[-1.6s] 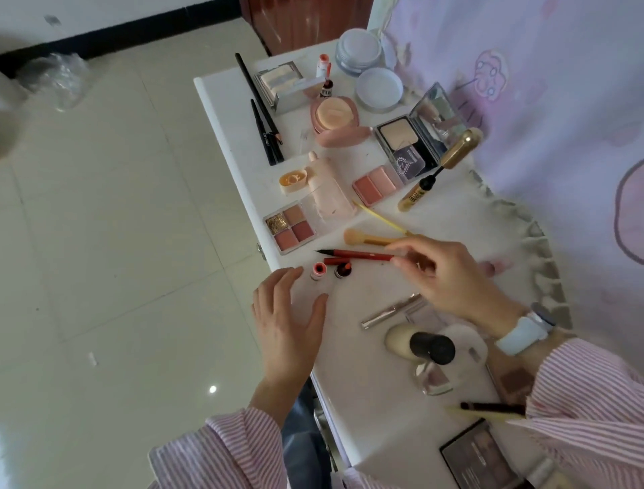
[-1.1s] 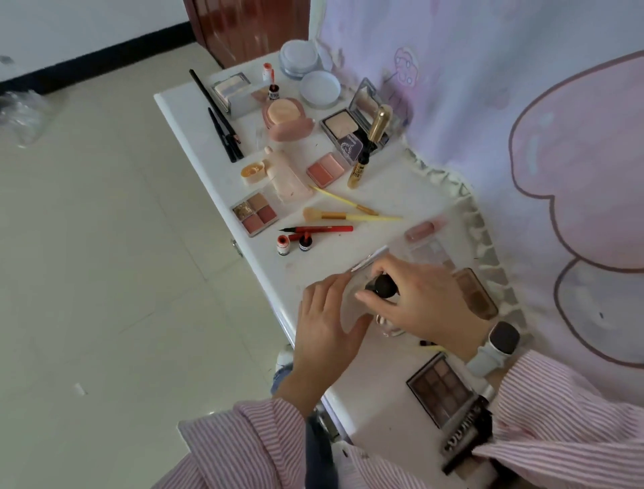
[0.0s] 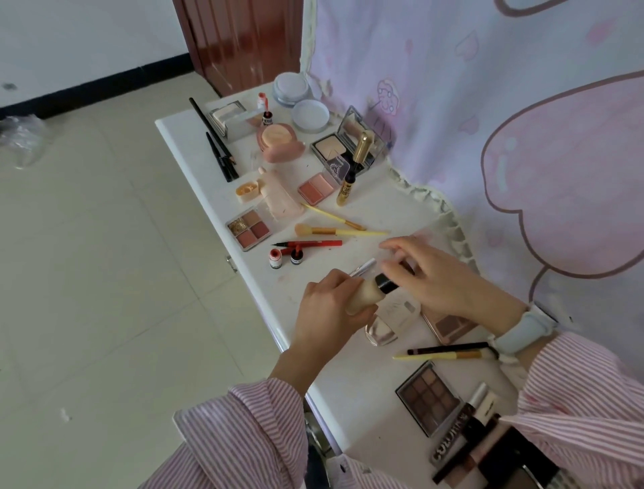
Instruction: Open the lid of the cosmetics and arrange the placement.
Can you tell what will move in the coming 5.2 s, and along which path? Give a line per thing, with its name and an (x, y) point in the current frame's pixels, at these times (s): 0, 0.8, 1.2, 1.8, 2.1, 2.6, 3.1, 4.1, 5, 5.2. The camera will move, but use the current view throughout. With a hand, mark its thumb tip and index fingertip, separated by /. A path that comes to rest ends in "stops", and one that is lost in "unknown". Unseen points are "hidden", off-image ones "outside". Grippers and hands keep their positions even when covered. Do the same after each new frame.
foundation bottle with black cap: (372, 288) (406, 224) (406, 214) (405, 200) (403, 197) (403, 190) (410, 186) (387, 178) stops
slim silver mascara tube: (366, 265) (366, 265) (366, 265) (366, 265) (366, 265) (366, 265) (366, 265) (366, 265) (357, 280) (355, 286)
mascara wand with silver cap: (353, 273) (353, 273) (353, 273) (353, 273) (353, 273) (353, 273) (353, 273) (353, 273) (340, 289) (340, 296)
left hand: (375, 306)/(366, 286) (409, 237)/(394, 231) (406, 232)/(395, 215) (405, 219)/(394, 199) (404, 215)/(391, 198) (410, 207)/(398, 192) (404, 197)/(402, 185) (342, 272)/(343, 264) (339, 291)/(338, 281) (341, 296)/(341, 287)
right hand: (383, 259)/(377, 252) (422, 195)/(425, 197) (441, 178)/(434, 180) (427, 173)/(427, 159) (430, 169)/(432, 156) (407, 222)/(402, 207) (395, 214)/(394, 207) (377, 195)/(390, 192) (361, 255)/(360, 274) (361, 260)/(354, 275)

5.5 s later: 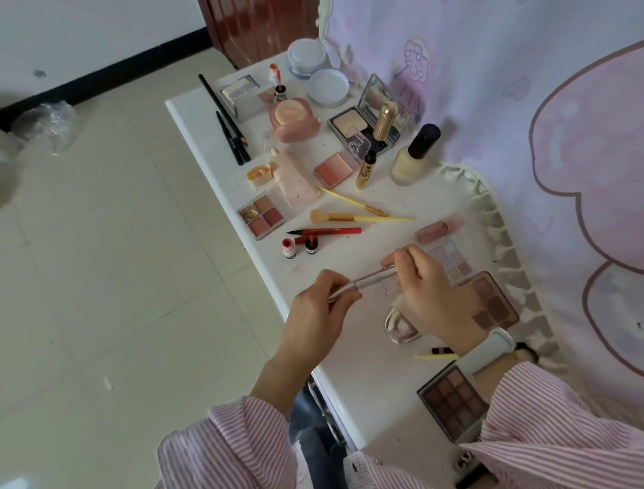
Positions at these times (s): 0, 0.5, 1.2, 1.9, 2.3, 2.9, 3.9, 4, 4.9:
slim silver mascara tube: (379, 274) (374, 273) (389, 271) (383, 229) (347, 247) (321, 260) stops
mascara wand with silver cap: (343, 290) (330, 283) (325, 292) (296, 271) (299, 271) stops
pink lip gloss tube: (432, 233) (432, 233) (432, 233) (432, 233) (432, 233) (432, 233) (420, 222) (429, 213) (362, 361)
pink lip gloss cap with applicator: (454, 223) (454, 223) (454, 223) (454, 223) (454, 223) (454, 223) hidden hidden (393, 354)
left hand: (355, 288)/(344, 287) (342, 277)/(333, 276) (314, 296)/(326, 292) (301, 283)/(300, 277) (306, 278)/(301, 268) (306, 278)/(300, 269) (354, 329)/(351, 309) (354, 331)/(351, 310) (345, 336)/(358, 368)
right hand: (397, 250)/(383, 264) (396, 257)/(381, 267) (404, 256)/(396, 258) (389, 249)/(373, 245) (336, 262)/(339, 257) (320, 268)/(321, 258) (431, 231)/(425, 217) (433, 226)/(433, 212) (379, 353)/(384, 353)

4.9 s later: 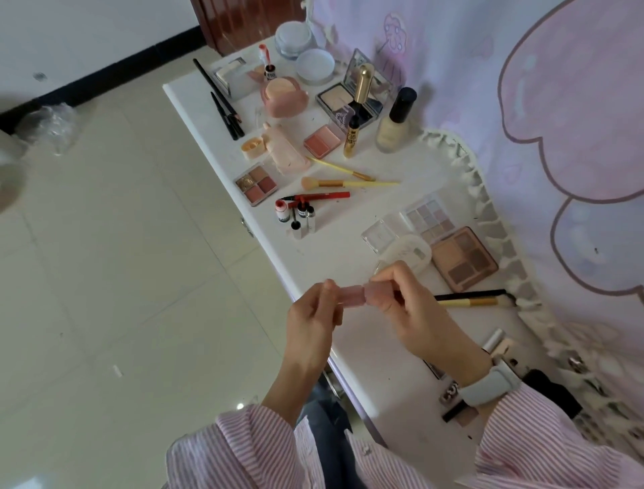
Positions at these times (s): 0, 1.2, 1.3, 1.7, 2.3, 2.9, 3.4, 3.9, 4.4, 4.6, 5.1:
pink lip gloss tube: (349, 296) (339, 294) (340, 295) (342, 292) (343, 286) (340, 287) (341, 285) (332, 288) (348, 251) (362, 222) (349, 216)
pink lip gloss cap with applicator: (378, 292) (364, 288) (363, 286) (365, 283) (370, 276) (371, 274) (371, 274) (390, 260) (420, 209) (415, 190) (376, 188)
left hand: (333, 277)/(347, 305) (320, 270)/(322, 296) (321, 271)/(323, 295) (325, 267)/(326, 292) (328, 267)/(331, 285) (327, 261)/(329, 285) (330, 256)/(329, 283) (318, 261)/(325, 287) (360, 258)/(359, 245) (374, 224)/(369, 212) (354, 216)/(338, 201)
right hand: (364, 287)/(370, 291) (355, 271)/(352, 283) (357, 272)/(352, 283) (359, 269)/(354, 281) (361, 261)/(357, 274) (366, 271)/(358, 273) (362, 252)/(359, 269) (385, 262)/(378, 254) (417, 202)/(410, 208) (410, 183)/(409, 187) (370, 192)/(373, 189)

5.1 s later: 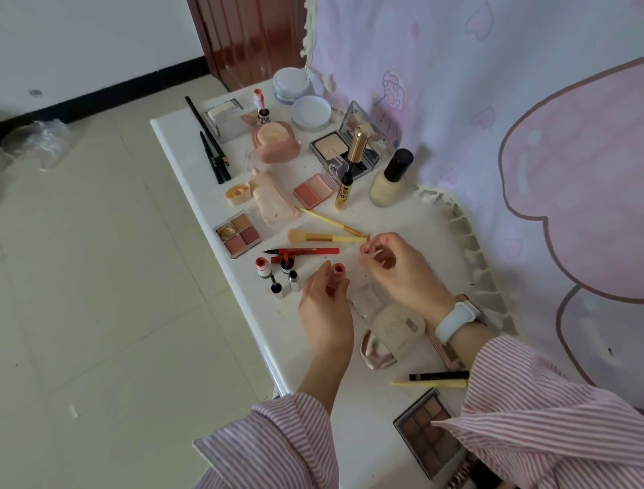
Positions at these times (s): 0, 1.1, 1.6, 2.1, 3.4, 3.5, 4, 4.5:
slim silver mascara tube: (294, 280) (294, 280) (275, 314) (288, 315) (301, 300) stops
pink lip gloss cap with applicator: (367, 250) (354, 260) stops
small clear square compact: (366, 300) (366, 300) (363, 299) (363, 299) (335, 354) (329, 356) (297, 338) (301, 341)
white oval bottle: (399, 329) (399, 329) (399, 329) (399, 329) (399, 329) (399, 329) (399, 329) (389, 340)
left hand: (342, 277)/(326, 257) (341, 331)/(339, 315) (302, 303)/(284, 298) (302, 302)/(296, 296) (315, 339)/(337, 351) (307, 341)/(326, 353) (306, 352)/(279, 316) (297, 362)/(280, 330)
right hand: (360, 253)/(364, 248) (350, 306)/(374, 278) (352, 303)/(372, 277) (352, 302)/(371, 277) (329, 367)/(336, 338) (332, 356)/(334, 338) (328, 312)/(330, 327) (386, 357)/(364, 308)

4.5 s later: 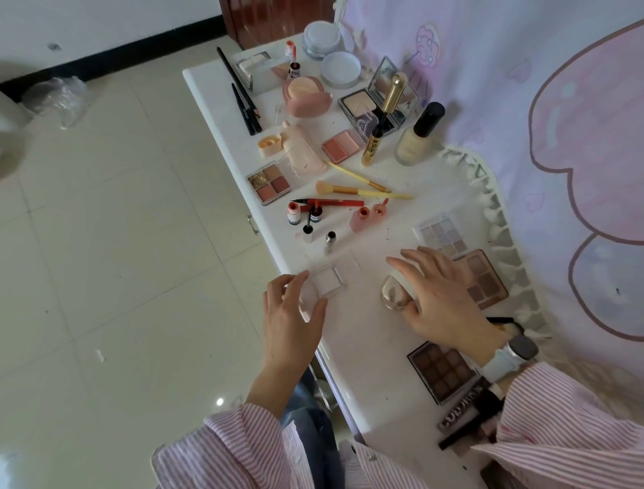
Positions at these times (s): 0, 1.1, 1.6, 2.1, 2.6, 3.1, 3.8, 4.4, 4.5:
white oval bottle: (411, 280) (398, 360) (409, 353) (410, 355) (406, 341) (391, 305) (376, 314) stops
shiny rose-gold bottle cap: (394, 293) (355, 349) (365, 347) (364, 344) (341, 342) (347, 328) (365, 346) (375, 344) (375, 344)
left hand: (323, 300)/(307, 271) (362, 321)/(344, 355) (363, 329)/(366, 317) (374, 349)/(372, 321) (355, 328)/(336, 355) (355, 318)/(338, 330) (372, 348)/(351, 336) (359, 340)/(339, 329) (344, 342)/(330, 324)
right hand: (404, 299)/(386, 256) (371, 372)/(385, 354) (383, 362)/(392, 336) (387, 352)/(391, 334) (387, 344)/(386, 321) (391, 291)/(387, 277) (378, 300)/(380, 281) (442, 272)/(446, 255) (432, 261)/(459, 231)

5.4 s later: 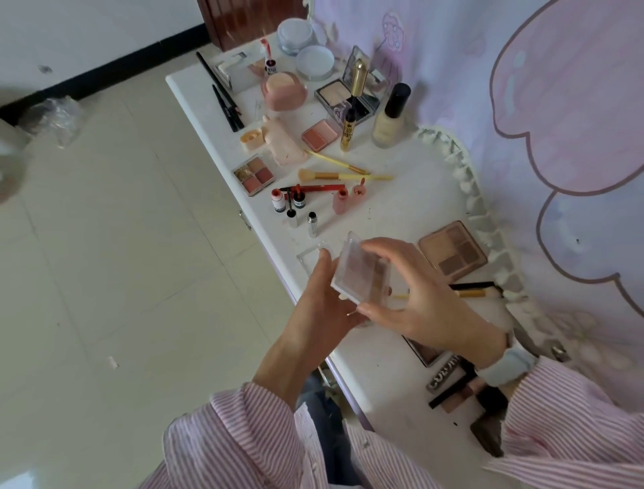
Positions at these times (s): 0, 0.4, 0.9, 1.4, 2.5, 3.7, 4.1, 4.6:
clear palette with pale shades: (361, 273) (346, 268) (355, 263) (340, 263) (400, 188) (409, 181) stops
tan contour palette: (453, 251) (453, 251) (453, 251) (453, 251) (453, 251) (430, 239) (359, 276) (356, 286)
left hand: (329, 249)/(373, 255) (339, 250)/(355, 256) (340, 240)/(346, 233) (330, 244)/(344, 241) (409, 193)/(396, 188) (388, 246)/(385, 226) (335, 241)/(365, 239) (352, 247)/(360, 251)
right hand: (359, 301)/(357, 245) (363, 287)/(346, 261) (364, 269)/(354, 253) (362, 277)/(347, 265) (450, 153)/(444, 171) (413, 239)/(428, 205) (386, 296)/(370, 269) (378, 294)/(357, 280)

